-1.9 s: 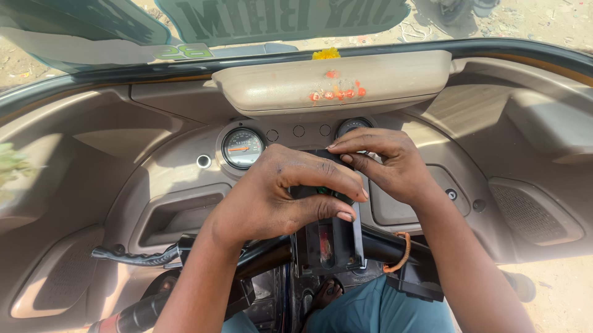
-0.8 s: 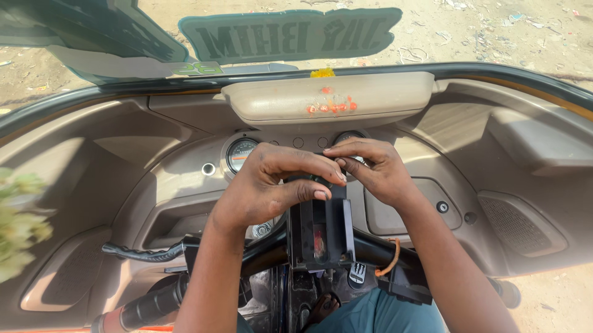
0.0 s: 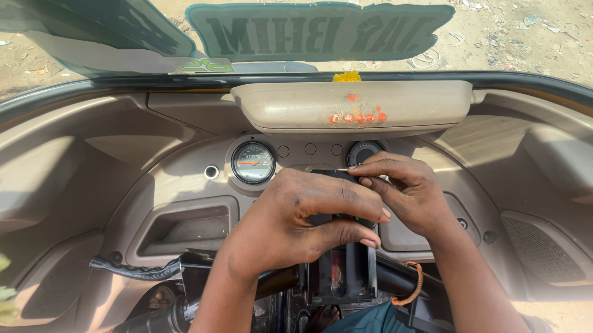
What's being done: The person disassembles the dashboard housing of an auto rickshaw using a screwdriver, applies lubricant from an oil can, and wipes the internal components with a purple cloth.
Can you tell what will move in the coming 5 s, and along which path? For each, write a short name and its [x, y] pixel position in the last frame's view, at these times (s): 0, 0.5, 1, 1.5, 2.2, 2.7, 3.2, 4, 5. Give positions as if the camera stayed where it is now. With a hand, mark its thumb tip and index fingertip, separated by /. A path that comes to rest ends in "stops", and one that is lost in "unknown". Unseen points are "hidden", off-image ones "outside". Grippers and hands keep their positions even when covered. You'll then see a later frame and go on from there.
green-handled screwdriver: [363, 220] [367, 220] [366, 209] [362, 211] [353, 212] [358, 208] [361, 210] [353, 271] [391, 302]
left hand: [372, 241]/[381, 213] [394, 241]/[370, 216] [414, 238]/[387, 185] [373, 241]/[373, 202] [378, 261]/[335, 199] [366, 242]/[372, 203] [362, 244]/[380, 210] [330, 190]/[328, 196] [317, 177]/[325, 186]
right hand: [364, 183]/[353, 171] [369, 198]/[354, 170] [345, 229]/[338, 190] [356, 213]/[334, 171] [357, 225]/[350, 191] [366, 212]/[358, 196] [358, 221]/[344, 212] [335, 284]/[358, 261] outside/[406, 298]

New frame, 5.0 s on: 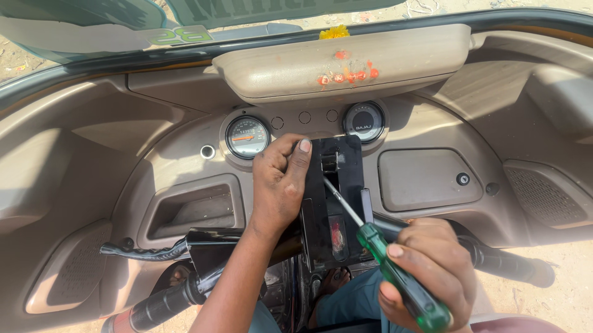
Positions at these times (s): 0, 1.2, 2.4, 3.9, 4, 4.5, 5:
green-handled screwdriver: [385, 254] [359, 144] hidden [450, 199] [433, 198] [366, 152] [358, 156]
black slotted holder bracket: [334, 202] [328, 204] [335, 189] [339, 195] [339, 194] [341, 199] [342, 201]
left hand: [307, 142]/[317, 151] [326, 166]/[322, 145] [332, 173]/[337, 142] [314, 138]/[312, 138] [316, 138]/[313, 137] [320, 141]/[323, 139] [317, 143]/[326, 139]
right hand: [380, 288]/[400, 250] [348, 162]/[353, 164] [331, 128]/[341, 127] [543, 208]/[456, 221] [529, 219]/[452, 227] [352, 172]/[366, 136] [339, 173]/[353, 142]

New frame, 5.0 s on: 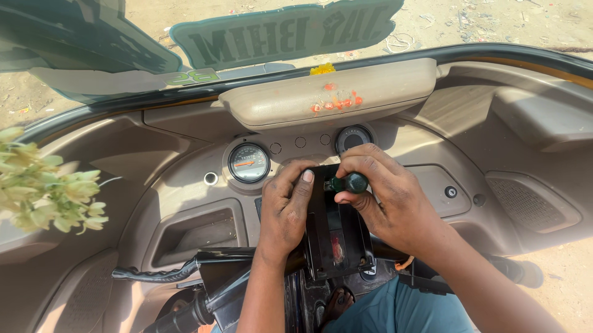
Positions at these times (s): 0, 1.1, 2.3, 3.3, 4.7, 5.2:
black slotted holder bracket: [336, 223] [337, 221] [338, 229] [349, 227] [354, 228] [344, 227]
left hand: [311, 173]/[319, 169] [312, 172]/[321, 166] [376, 194]/[364, 161] [384, 196]/[362, 167] [363, 196]/[399, 172] [346, 193]/[366, 163]
right hand: [331, 198]/[341, 172] [327, 192]/[344, 168] [343, 199]/[329, 165] [357, 200]/[333, 177] [364, 193]/[349, 148] [352, 193]/[339, 166]

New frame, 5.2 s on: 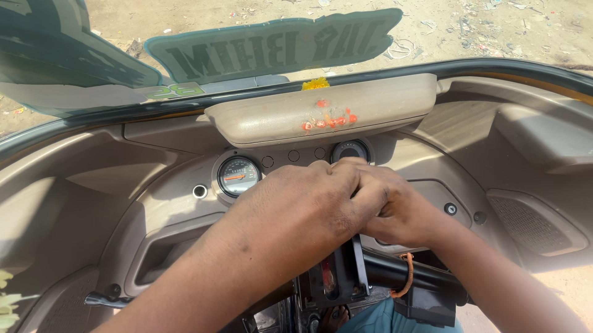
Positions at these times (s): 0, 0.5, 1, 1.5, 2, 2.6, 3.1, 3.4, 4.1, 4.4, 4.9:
green-handled screwdriver: hidden hidden [351, 202] hidden hidden hidden hidden hidden hidden hidden [336, 216]
black slotted holder bracket: [335, 259] [337, 253] [329, 248] [329, 240] [326, 245] [324, 246] [324, 246] [324, 247] [328, 249] [331, 245] [332, 255]
left hand: [339, 223]/[360, 193] [369, 196]/[316, 193] [299, 148]/[297, 148] [295, 171]/[336, 179] [293, 179]/[338, 182] [293, 181]/[335, 177] [293, 180]/[336, 179] [294, 184]/[337, 180] [298, 180]/[325, 203] [296, 183]/[328, 193] [293, 187]/[321, 190]
right hand: [345, 219]/[332, 191] [334, 212]/[311, 185] [331, 219]/[318, 183] [385, 200]/[369, 222] [377, 195]/[356, 212] [377, 188]/[355, 206] [381, 190]/[358, 208] [372, 192]/[351, 209] [344, 176]/[313, 176] [359, 174]/[325, 182] [328, 244]/[303, 232]

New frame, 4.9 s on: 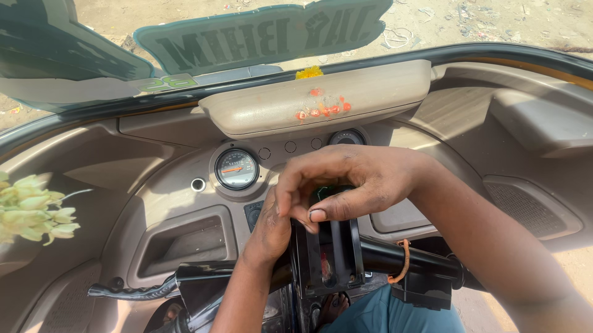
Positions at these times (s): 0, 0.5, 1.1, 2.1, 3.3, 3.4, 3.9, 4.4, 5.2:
green-handled screwdriver: [324, 193] hidden hidden hidden [363, 203] [418, 222] hidden hidden [466, 257]
black slotted holder bracket: [327, 239] [319, 230] [325, 229] [319, 229] [324, 226] [319, 217] [321, 188] [319, 198] [325, 192]
left hand: [286, 174]/[315, 177] [286, 167]/[321, 172] [283, 166]/[309, 188] [285, 166]/[321, 178] [308, 175]/[322, 178] [295, 162]/[316, 171] [283, 139]/[302, 146] [286, 144]/[303, 151] [290, 131]/[306, 141]
right hand: [317, 218]/[294, 211] [328, 161]/[306, 175] [312, 200]/[299, 181] [325, 180]/[321, 201] [417, 169]/[389, 195] [479, 200]/[438, 207] [380, 285]/[387, 231] [374, 280]/[378, 233] [361, 239]/[361, 212]

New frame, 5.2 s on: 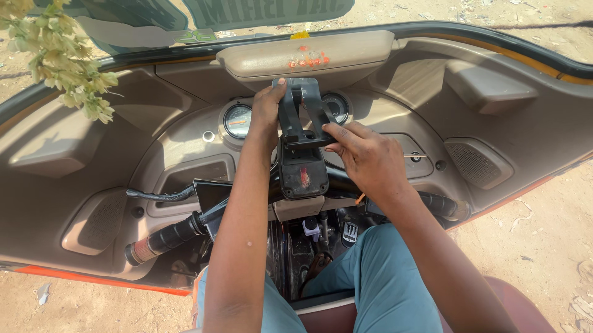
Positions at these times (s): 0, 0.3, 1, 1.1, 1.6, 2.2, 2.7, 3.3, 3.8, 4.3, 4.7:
green-handled screwdriver: [400, 157] [415, 142] [419, 152] [420, 153] [422, 159] [405, 139] hidden hidden hidden hidden hidden
black slotted holder bracket: [302, 113] [309, 111] [328, 120] [329, 118] [337, 113] [331, 102] [336, 106] [327, 129] [324, 127] [324, 122] [342, 100]
left hand: [283, 79]/[296, 91] [283, 79]/[299, 88] [317, 133]/[307, 98] [320, 129]/[307, 102] [345, 137]/[306, 88] [290, 120]/[298, 105] [289, 116]/[296, 104] [283, 120]/[300, 105] [291, 116]/[299, 105] [289, 124]/[294, 121] [293, 120]/[291, 123]
right hand: [326, 146]/[326, 125] [341, 142]/[337, 127] [373, 151]/[364, 132] [380, 153]/[378, 124] [358, 141]/[359, 128] [358, 121]/[351, 106] [354, 132]/[359, 122] [327, 166]/[348, 167] [320, 169]/[340, 168] [325, 161]/[345, 158] [366, 125]/[376, 115]

